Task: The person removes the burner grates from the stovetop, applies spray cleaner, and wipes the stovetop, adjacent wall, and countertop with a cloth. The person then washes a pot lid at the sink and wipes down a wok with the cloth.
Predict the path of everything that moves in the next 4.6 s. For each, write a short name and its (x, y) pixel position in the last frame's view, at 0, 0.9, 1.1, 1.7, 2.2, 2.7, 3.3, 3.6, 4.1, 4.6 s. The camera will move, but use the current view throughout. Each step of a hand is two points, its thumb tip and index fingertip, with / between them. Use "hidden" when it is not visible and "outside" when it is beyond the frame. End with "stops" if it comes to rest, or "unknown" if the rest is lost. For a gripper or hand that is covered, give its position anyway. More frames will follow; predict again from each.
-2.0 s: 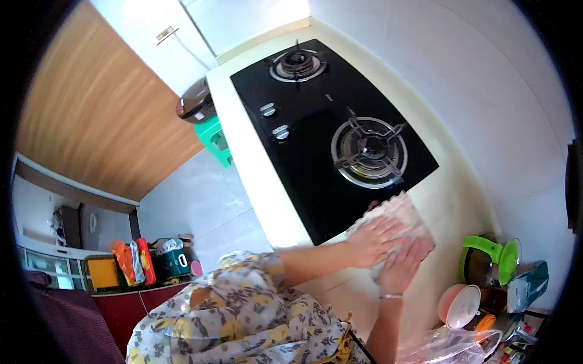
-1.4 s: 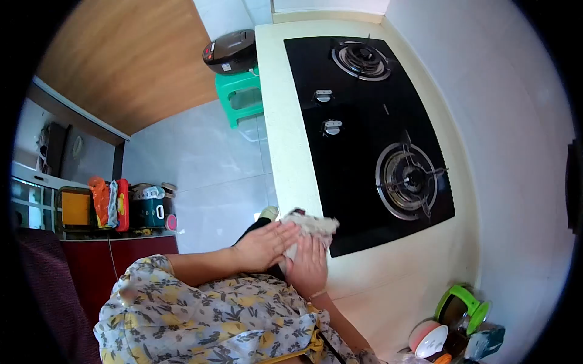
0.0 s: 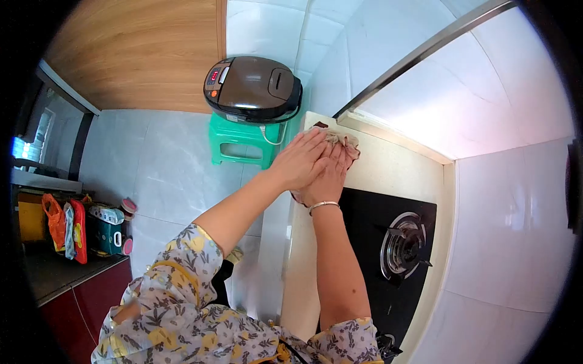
beige-pink cleaning cloth: (330, 157) (321, 170) (316, 183) (324, 169) (330, 152) (331, 158) (322, 179) (319, 212) (313, 257) (307, 301)
left hand: (325, 160)/(326, 141) (312, 189)/(321, 175) (307, 209)/(319, 193) (301, 205)/(321, 189) (309, 179)/(333, 160) (306, 181)/(334, 161) (297, 207)/(324, 186) (288, 239)/(320, 221) (287, 273)/(316, 263) (281, 314)/(309, 308)
right hand: (302, 165)/(329, 141) (300, 195)/(326, 177) (296, 217)/(321, 202) (293, 202)/(331, 180) (300, 176)/(338, 162) (302, 176)/(341, 170) (293, 207)/(326, 195) (290, 238)/(320, 228) (288, 275)/(315, 271) (281, 315)/(307, 313)

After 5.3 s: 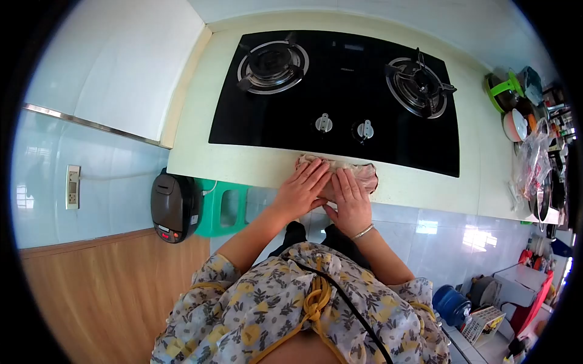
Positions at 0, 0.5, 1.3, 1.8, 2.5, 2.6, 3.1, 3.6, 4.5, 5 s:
beige-pink cleaning cloth: (339, 177) (351, 176) (395, 184) (439, 193) (485, 199) (486, 197) (492, 182) (492, 157) (475, 96) (464, 78)
left hand: (326, 202)/(329, 174) (345, 200)/(349, 174) (389, 205)/(396, 179) (431, 214)/(439, 190) (480, 218)/(487, 199) (482, 216)/(488, 196) (491, 193)/(492, 172) (491, 162)/(491, 143) (473, 98)/(472, 83) (463, 78)/(462, 65)
right hand: (329, 205)/(335, 175) (353, 201)/(356, 177) (399, 205)/(401, 184) (445, 213)/(446, 195) (487, 218)/(491, 202) (486, 214)/(492, 197) (492, 189)/(495, 171) (492, 158)/(494, 141) (477, 94)/(475, 82) (465, 75)/(465, 64)

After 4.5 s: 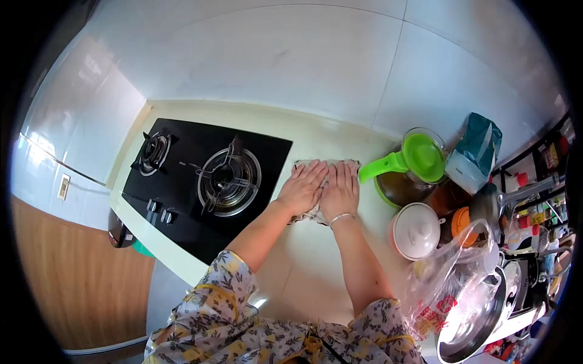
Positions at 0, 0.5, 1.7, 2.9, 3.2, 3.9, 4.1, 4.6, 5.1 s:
beige-pink cleaning cloth: (323, 187) (323, 160) (301, 225) (289, 246) (302, 205) (330, 154) (333, 156) (324, 186) (291, 245)
left hand: (320, 190)/(326, 168) (320, 159)/(326, 140) (298, 233)/(299, 209) (289, 256)/(286, 230) (300, 210)/(298, 186) (329, 155)/(331, 137) (332, 158)/(335, 140) (329, 194)/(331, 172) (291, 258)/(286, 235)
right hand: (328, 184)/(333, 164) (327, 155)/(334, 137) (302, 227)/(307, 206) (294, 246)/(292, 226) (306, 201)/(305, 182) (333, 154)/(341, 139) (336, 159)/(347, 144) (331, 196)/(343, 178) (296, 253)/(303, 232)

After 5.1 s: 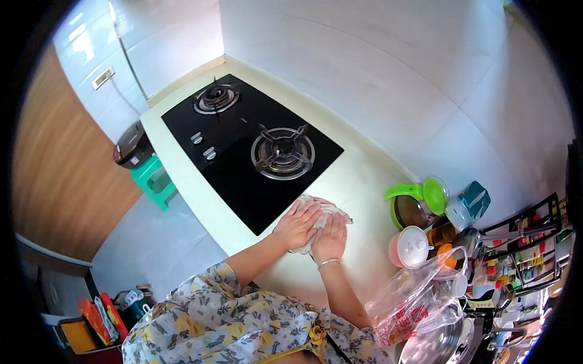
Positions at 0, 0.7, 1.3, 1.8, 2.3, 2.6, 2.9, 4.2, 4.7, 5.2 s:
beige-pink cleaning cloth: (319, 221) (260, 224) (231, 200) (223, 161) (228, 147) (221, 171) (225, 189) (239, 131) (259, 117) (270, 104)
left hand: (315, 231)/(321, 211) (257, 234)/(257, 214) (226, 197)/(225, 179) (231, 163)/(229, 149) (233, 150)/(232, 138) (233, 185)/(229, 166) (233, 211)/(234, 193) (249, 128)/(252, 127) (264, 101)/(271, 107) (271, 93)/(278, 97)
right hand: (319, 230)/(331, 216) (258, 236)/(262, 217) (229, 200)/(232, 182) (226, 166)/(230, 149) (230, 156)/(237, 138) (229, 184)/(235, 164) (234, 208)/(239, 188) (232, 135)/(242, 119) (259, 124)/(275, 113) (268, 114)/(284, 105)

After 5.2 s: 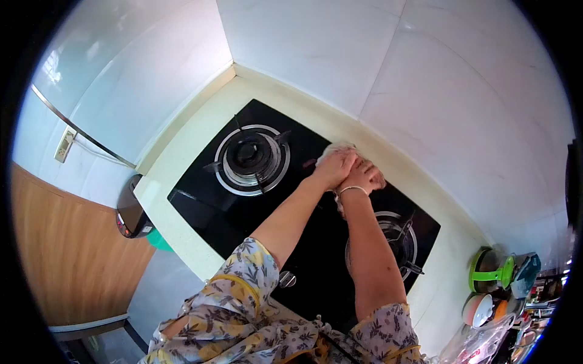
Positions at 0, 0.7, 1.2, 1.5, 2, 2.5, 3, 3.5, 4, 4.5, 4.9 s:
beige-pink cleaning cloth: (346, 167) (294, 215) (288, 252) (288, 239) (227, 220) (184, 182) (184, 193) (229, 282) (334, 345) (376, 347) (413, 305)
left hand: (355, 157)/(357, 152) (299, 227)/(292, 205) (287, 276)/(289, 266) (283, 255)/(284, 240) (222, 224)/(219, 220) (186, 192)/(180, 175) (182, 205)/(177, 188) (230, 298)/(220, 279) (324, 356)/(325, 342) (365, 360)/(379, 344) (406, 313)/(413, 296)
right hand: (345, 181)/(364, 163) (294, 228)/(296, 204) (299, 268)/(292, 253) (296, 247)/(287, 229) (235, 229)/(221, 224) (184, 188)/(182, 173) (182, 202)/(180, 185) (230, 297)/(224, 279) (335, 360)/(334, 348) (372, 359)/(380, 346) (411, 314)/(419, 300)

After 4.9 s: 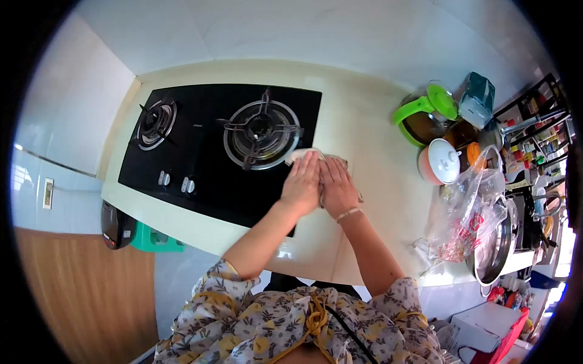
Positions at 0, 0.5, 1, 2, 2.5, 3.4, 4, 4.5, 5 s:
beige-pink cleaning cloth: (321, 170) (389, 213) (378, 214) (214, 189) (346, 199) (385, 201) (388, 200) (387, 202) (393, 206)
teal tissue pack: (476, 99) (476, 99) (476, 99) (476, 99) (476, 99) (476, 97) (326, 141) stops
left hand: (319, 182)/(316, 161) (390, 237)/(388, 212) (383, 236)/(377, 212) (221, 207)/(207, 188) (348, 225)/(344, 197) (379, 217)/(377, 190) (383, 219)/(382, 194) (381, 216)/(379, 190) (438, 171)/(424, 141)
right hand: (326, 181)/(324, 161) (396, 233)/(397, 214) (385, 230)/(385, 213) (223, 204)/(210, 187) (359, 221)/(351, 204) (485, 116)/(487, 105) (343, 188)/(346, 156) (459, 162)/(474, 148) (461, 178)/(468, 166)

